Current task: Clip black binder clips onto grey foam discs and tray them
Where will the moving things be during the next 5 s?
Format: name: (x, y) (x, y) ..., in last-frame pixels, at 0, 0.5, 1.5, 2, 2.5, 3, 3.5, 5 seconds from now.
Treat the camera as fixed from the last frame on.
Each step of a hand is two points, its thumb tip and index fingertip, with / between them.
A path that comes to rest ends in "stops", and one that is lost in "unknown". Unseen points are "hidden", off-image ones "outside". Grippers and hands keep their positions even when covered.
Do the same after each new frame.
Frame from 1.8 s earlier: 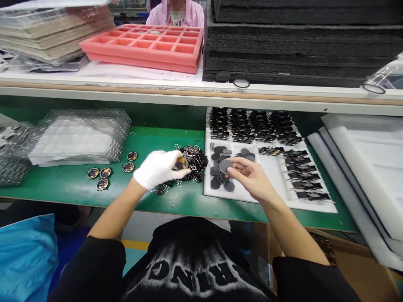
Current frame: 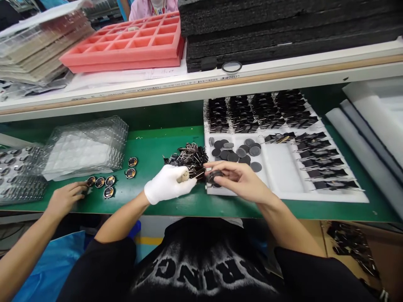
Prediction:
grey foam disc: (215, 175) (218, 180) (198, 172) (209, 188) (214, 176) (226, 194) (279, 146) hidden
round metal watch case: (214, 178) (217, 182) (198, 173) (209, 189) (214, 177) (226, 195) (278, 147) hidden
black binder clip: (199, 174) (209, 183) (205, 171) (217, 184) (223, 172) (233, 197) (288, 145) hidden
black binder clip: hidden hidden (184, 173) (200, 188) (204, 182) (220, 191) (269, 147) hidden
round metal watch case: (133, 162) (133, 162) (133, 162) (133, 162) (133, 162) (133, 162) (133, 162) (146, 156)
left hand: (195, 180)/(180, 185) (194, 183)/(189, 184) (181, 172)/(180, 178) (193, 196)/(180, 196) (195, 188)/(183, 196) (211, 177)/(201, 194) (228, 181)/(230, 167) (151, 158)/(144, 154)
right hand: (211, 181)/(208, 176) (215, 182)/(212, 178) (192, 179)/(190, 168) (210, 199)/(207, 189) (211, 180)/(213, 176) (231, 203)/(220, 183) (281, 151)/(274, 147) (207, 169)/(202, 166)

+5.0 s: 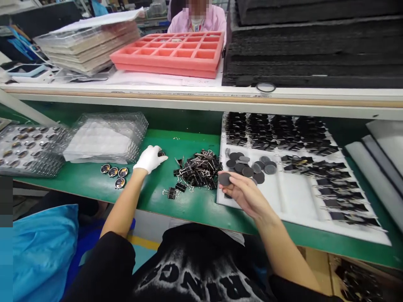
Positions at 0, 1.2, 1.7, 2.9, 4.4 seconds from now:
grey foam disc: (224, 179) (217, 193) (209, 191) (225, 186) (214, 195)
round metal watch case: (161, 154) (216, 195) (208, 193) (224, 189) (213, 198)
black binder clip: hidden hidden (199, 179) (214, 189) (217, 202)
left hand: (166, 157)/(160, 151) (179, 158)/(183, 152) (192, 176)/(186, 184) (208, 199)/(198, 206) (200, 196)/(191, 198)
right hand: (228, 176)/(220, 173) (219, 190)/(211, 185) (211, 193)/(208, 188) (226, 184)/(224, 182) (215, 193)/(211, 189)

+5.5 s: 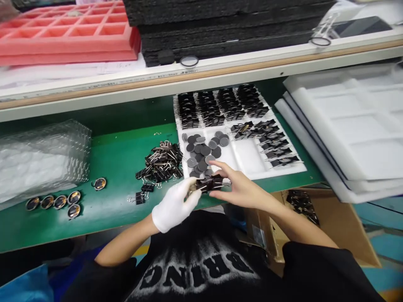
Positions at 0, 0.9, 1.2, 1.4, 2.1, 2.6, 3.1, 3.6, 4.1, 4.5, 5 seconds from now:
grey foam disc: (213, 182) (246, 143) hidden hidden hidden hidden hidden hidden hidden hidden hidden
round metal watch case: (213, 184) (246, 143) hidden hidden hidden hidden hidden hidden hidden hidden hidden
black binder clip: (218, 181) (250, 142) hidden hidden hidden hidden hidden hidden hidden hidden hidden
black binder clip: (208, 184) (241, 143) hidden hidden hidden hidden hidden hidden hidden hidden hidden
grey foam disc: hidden hidden hidden (211, 141) (169, 187) (185, 182) (177, 182) (185, 187) (188, 182) (187, 188) (197, 166)
round metal watch case: (100, 184) (100, 184) (100, 184) (100, 184) (174, 189) (188, 184) (181, 184) (189, 189) (191, 184) (191, 190) (199, 167)
black binder clip: hidden hidden hidden hidden hidden (160, 161) (169, 177) (176, 188) (178, 188) (181, 194) (155, 182)
left hand: (197, 190)/(199, 182) (174, 198)/(181, 192) (126, 187)/(130, 179) (108, 188)/(94, 183) (173, 194)/(171, 187) (163, 161)/(159, 159) (160, 180)/(161, 178) (172, 200)/(168, 198) (176, 198)/(172, 201) (177, 205)/(168, 205) (151, 189)/(149, 188)
right hand: (210, 195)/(206, 165) (236, 143)/(236, 138) (224, 146)/(213, 145) (217, 152)/(208, 144) (165, 194)/(168, 183) (184, 184)/(185, 175) (171, 191)/(171, 182) (183, 193)/(182, 186) (185, 188)/(182, 181) (189, 190)/(183, 188) (191, 171)/(190, 163)

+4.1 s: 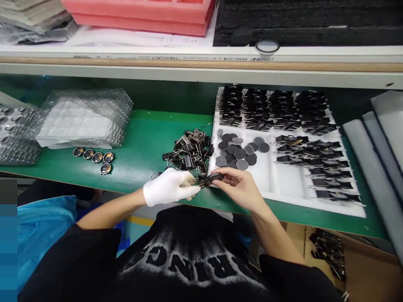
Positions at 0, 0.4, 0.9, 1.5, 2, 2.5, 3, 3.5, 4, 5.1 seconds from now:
grey foam disc: (217, 177) (214, 183) (232, 163) (179, 122) (171, 126) (171, 129) (168, 129) (167, 129) (166, 127) (159, 128)
round metal watch case: (216, 180) (213, 185) (231, 166) (180, 126) (173, 129) (173, 132) (171, 132) (170, 132) (169, 130) (162, 131)
black binder clip: (203, 180) (203, 186) (181, 165) (158, 134) (158, 128) (160, 129) (160, 128) (160, 130) (158, 127) (151, 128)
black binder clip: hidden hidden hidden hidden hidden hidden hidden hidden (179, 141) (171, 129)
left hand: (198, 188)/(193, 190) (198, 195)/(187, 192) (176, 171)/(173, 169) (160, 105)/(155, 115) (146, 109)/(151, 117) (156, 107)/(155, 109) (151, 107)/(153, 113) (152, 109)/(154, 114) (153, 118)/(153, 120) (158, 133)/(153, 128)
right hand: (211, 181)/(209, 174) (214, 185)/(208, 181) (224, 167)/(224, 158) (179, 131)/(173, 123) (172, 132)/(168, 127) (173, 137)/(168, 126) (171, 134)/(166, 129) (168, 134)/(164, 130) (177, 147)/(177, 142) (158, 107)/(162, 110)

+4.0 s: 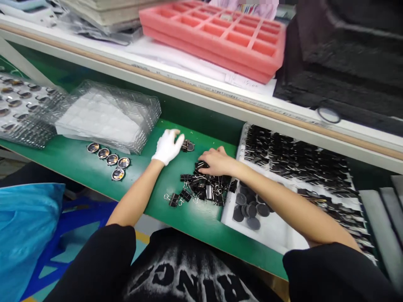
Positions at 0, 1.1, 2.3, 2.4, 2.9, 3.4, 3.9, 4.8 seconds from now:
grey foam disc: (190, 146) (182, 144) (187, 152) (187, 152) (186, 144) (255, 201) hidden hidden
round metal watch case: (190, 148) (182, 146) (187, 154) (187, 154) (186, 146) (254, 203) hidden hidden
black binder clip: (185, 146) (176, 144) (183, 153) (184, 153) (183, 148) (259, 205) hidden hidden
black binder clip: (201, 165) (193, 148) (192, 151) (192, 151) (190, 141) (263, 204) hidden hidden
left hand: (181, 134)/(179, 135) (181, 149)/(176, 142) (189, 157)/(180, 153) (189, 157)/(180, 153) (183, 143)/(181, 154) (246, 205)/(240, 195) (313, 231)/(303, 215) (175, 188)/(175, 169)
right hand: (199, 171)/(198, 165) (188, 125)/(188, 127) (198, 125)/(197, 129) (198, 126)/(197, 129) (193, 123)/(188, 129) (277, 211)/(273, 201) (297, 245)/(302, 239) (265, 219)/(264, 207)

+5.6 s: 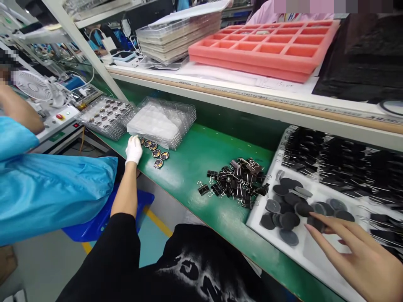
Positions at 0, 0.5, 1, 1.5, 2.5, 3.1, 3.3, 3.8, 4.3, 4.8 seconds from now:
grey foam disc: (303, 209) (302, 220) (262, 178) (223, 150) hidden (217, 151) (216, 151) (219, 152) (223, 151) (219, 150)
round metal watch case: (165, 155) (165, 155) (213, 155) (217, 151) hidden (216, 152) (215, 151) (218, 152) (222, 150) (218, 150)
round metal watch case: (157, 153) (173, 157) (203, 153) hidden hidden hidden hidden hidden hidden hidden
black binder clip: hidden hidden hidden hidden (236, 157) (227, 147) (227, 151) (230, 153) (229, 153) (217, 145)
left hand: (138, 140)/(139, 138) (175, 167)/(172, 153) (205, 164)/(199, 149) (222, 157)/(216, 149) (221, 157)/(224, 151) (218, 155)/(215, 149) (219, 155)/(214, 149) (220, 156)/(215, 150) (226, 156)/(221, 149) (219, 154)/(225, 144)
right hand: (308, 230)/(310, 215) (297, 226)/(298, 215) (259, 185)/(255, 173) (225, 154)/(219, 149) (238, 151)/(237, 154) (231, 145)/(232, 148) (234, 147)/(235, 147) (229, 129)/(231, 132) (233, 129)/(233, 133) (236, 164)/(235, 163)

